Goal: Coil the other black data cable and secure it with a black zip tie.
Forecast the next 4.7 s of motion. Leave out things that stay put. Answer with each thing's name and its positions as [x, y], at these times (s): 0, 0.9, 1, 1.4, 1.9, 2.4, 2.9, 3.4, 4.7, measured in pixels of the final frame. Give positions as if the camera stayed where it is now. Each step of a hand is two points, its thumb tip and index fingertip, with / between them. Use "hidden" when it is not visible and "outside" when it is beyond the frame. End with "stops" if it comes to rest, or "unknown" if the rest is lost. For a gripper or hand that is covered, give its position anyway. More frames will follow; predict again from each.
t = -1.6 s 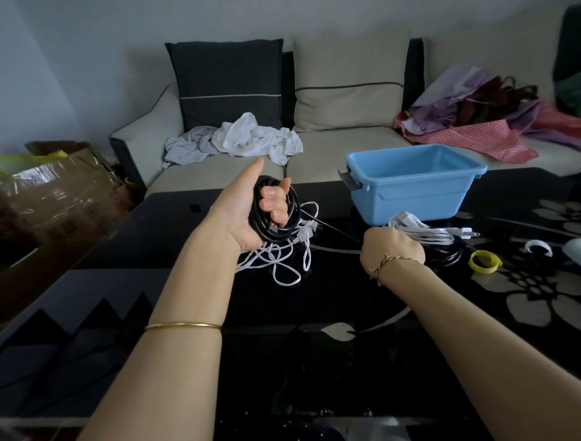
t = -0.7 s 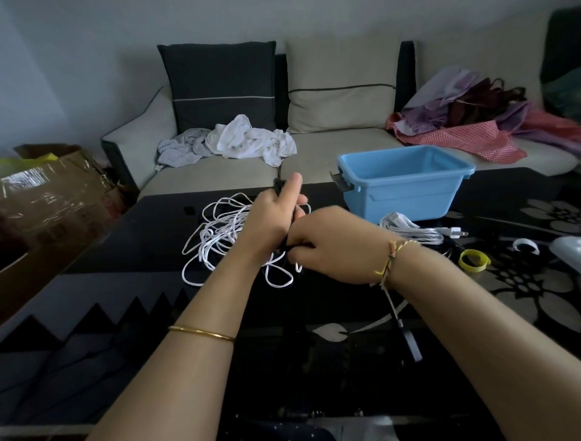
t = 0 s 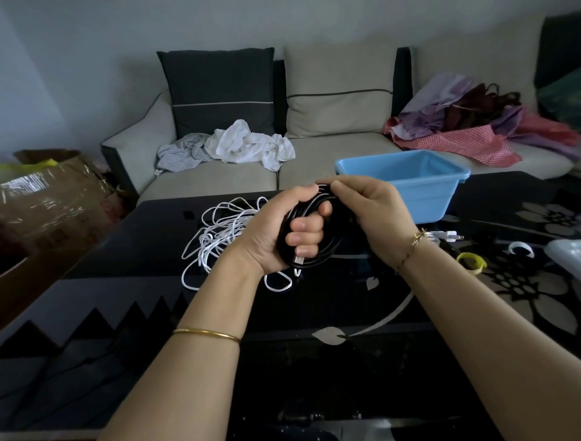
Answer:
black data cable: [313, 227] [380, 266] [391, 267] [422, 263] [444, 266] [438, 266] [437, 260] [349, 240] [336, 234]
black cable tie: hidden hidden hidden [517, 251] [517, 251] [520, 258] [531, 220] [383, 234] [346, 207]
left hand: [320, 188]/[326, 210] [396, 226]/[395, 245] [405, 223]/[397, 247] [426, 208]/[424, 232] [449, 220]/[439, 235] [442, 219]/[435, 233] [438, 212]/[431, 228] [342, 192]/[339, 209] [334, 191]/[335, 210]
right hand: [330, 185]/[313, 183] [397, 235]/[386, 236] [407, 235]/[395, 235] [437, 231]/[422, 231] [534, 265]/[531, 259] [527, 282]/[526, 269] [520, 229]/[515, 222] [379, 234]/[370, 232] [340, 211]/[349, 184]

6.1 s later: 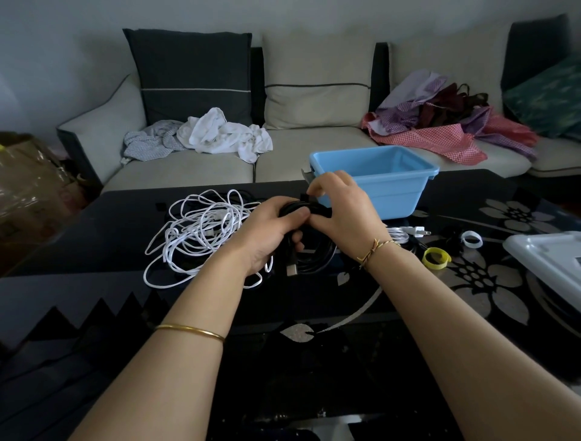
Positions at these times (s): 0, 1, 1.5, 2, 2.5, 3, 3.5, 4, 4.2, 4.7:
black data cable: [310, 239] [300, 234] [299, 236] [295, 232] [300, 233] [299, 236] [309, 241] stops
black cable tie: [309, 202] [300, 198] [301, 199] [296, 203] [303, 201] [313, 209] [315, 196] stops
left hand: [306, 211]/[310, 212] [296, 195]/[300, 200] [296, 194]/[301, 199] [278, 181]/[286, 200] [288, 181]/[293, 198] [289, 195]/[297, 200] [301, 197]/[308, 207] [299, 189]/[306, 206] [294, 182]/[301, 208] [297, 196]/[298, 211]
right hand: [304, 212]/[310, 192] [299, 207]/[313, 211] [303, 204]/[309, 209] [291, 222]/[293, 191] [306, 213]/[310, 207] [309, 213]/[317, 206] [315, 190]/[329, 193] [317, 186]/[333, 193] [311, 182]/[325, 189] [309, 184]/[324, 189]

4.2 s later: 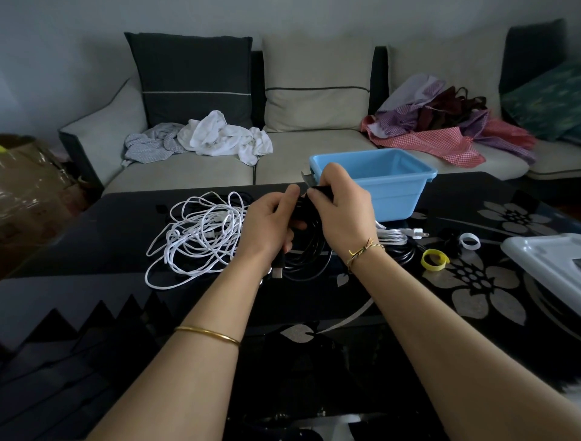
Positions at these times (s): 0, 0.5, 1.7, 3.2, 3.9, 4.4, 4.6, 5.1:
black data cable: [307, 243] [307, 244] [316, 244] [325, 248] [306, 241] [304, 239] [311, 238] [321, 240]
black cable tie: [310, 195] [311, 197] [317, 199] [320, 208] [300, 210] [300, 204] [300, 202] [309, 200]
left hand: [294, 184]/[302, 210] [297, 198]/[298, 212] [312, 215]/[309, 206] [322, 213]/[318, 205] [294, 202]/[298, 209] [297, 204]/[296, 218] [297, 203]/[299, 210] [307, 207]/[309, 202]
right hand: [311, 185]/[325, 191] [309, 186]/[324, 191] [308, 199]/[315, 202] [320, 199]/[335, 184] [295, 226]/[303, 216] [307, 217]/[297, 217] [307, 204]/[306, 203] [311, 193]/[314, 195]

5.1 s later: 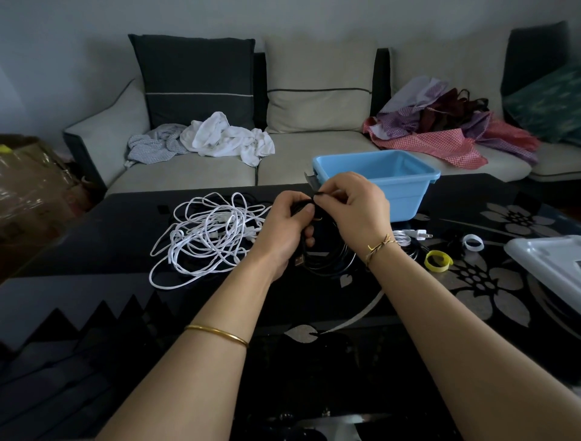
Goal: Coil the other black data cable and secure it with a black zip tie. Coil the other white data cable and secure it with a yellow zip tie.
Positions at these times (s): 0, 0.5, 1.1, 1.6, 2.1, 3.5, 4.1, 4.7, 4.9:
black data cable: [325, 240] [328, 240] [335, 249] [346, 253] [345, 266] [322, 257] stops
black cable tie: [313, 201] [318, 203] [332, 213] [332, 220] hidden hidden hidden hidden hidden
long white data cable: [209, 236] [209, 236] [209, 236] [209, 236] [209, 236] [189, 237] [191, 240] [222, 245] [211, 243]
left hand: [311, 207]/[313, 202] [313, 206]/[315, 200] [334, 215]/[322, 191] [324, 225]/[317, 216] [338, 268]/[327, 247] [238, 233]/[244, 235] [184, 176]/[201, 162] [244, 211]/[249, 179] [272, 220]/[287, 203]
right hand: [315, 194]/[318, 195] [317, 197]/[326, 200] [336, 209]/[347, 195] [343, 217]/[338, 238] [339, 245]/[343, 250] [264, 241]/[266, 246] [242, 211]/[237, 236] [293, 219]/[288, 210] [298, 222]/[290, 212]

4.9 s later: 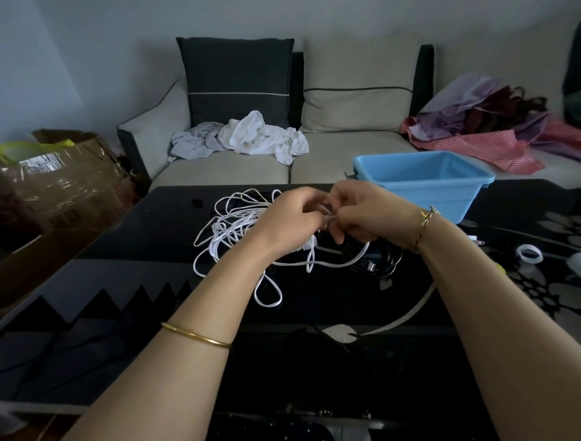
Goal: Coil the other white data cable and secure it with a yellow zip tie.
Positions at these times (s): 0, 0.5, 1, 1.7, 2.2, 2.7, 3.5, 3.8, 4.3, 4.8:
long white data cable: [272, 235] [275, 231] [268, 228] [279, 236] [291, 243] [286, 228] [296, 244] [293, 232] [288, 227] [283, 223]
left hand: [319, 217]/[334, 201] [343, 215]/[368, 206] [243, 160]/[252, 148] [274, 185]/[284, 164] [316, 190]/[332, 212] [279, 156]/[300, 148] [335, 210]/[334, 229] [287, 195]/[275, 221] [270, 163]/[290, 163] [236, 166]/[254, 165]
right hand: [345, 220]/[339, 210] [344, 172]/[336, 186] [282, 279]/[299, 285] [309, 219]/[311, 223] [344, 193]/[349, 174] [290, 231]/[282, 244] [369, 162]/[332, 202] [356, 184]/[347, 195] [342, 209]/[343, 216] [305, 245]/[302, 259]

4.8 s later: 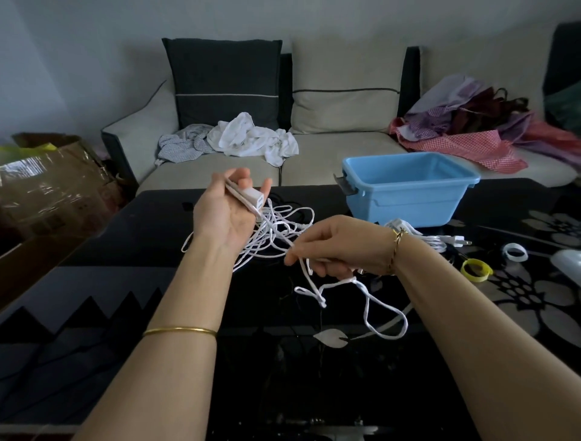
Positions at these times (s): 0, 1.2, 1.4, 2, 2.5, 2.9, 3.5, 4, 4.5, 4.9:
long white data cable: [270, 227] [271, 229] [260, 228] [265, 234] [275, 236] [270, 230] [258, 233] [276, 242] [284, 231] [291, 242]
left hand: [221, 170]/[240, 170] [238, 168]/[256, 188] [205, 159]/[224, 176] [225, 186]/[241, 200] [273, 181]/[281, 201] [242, 167]/[264, 154] [205, 167]/[213, 157] [286, 190]/[292, 204] [286, 173]/[315, 194] [301, 201]/[324, 216]
right hand: [292, 250]/[290, 264] [339, 235]/[328, 236] [349, 285]/[345, 291] [325, 262]/[327, 255] [293, 210]/[288, 214] [307, 237]/[304, 242] [328, 253]/[308, 251] [330, 209]/[327, 211] [321, 208]/[331, 215] [335, 203]/[336, 208]

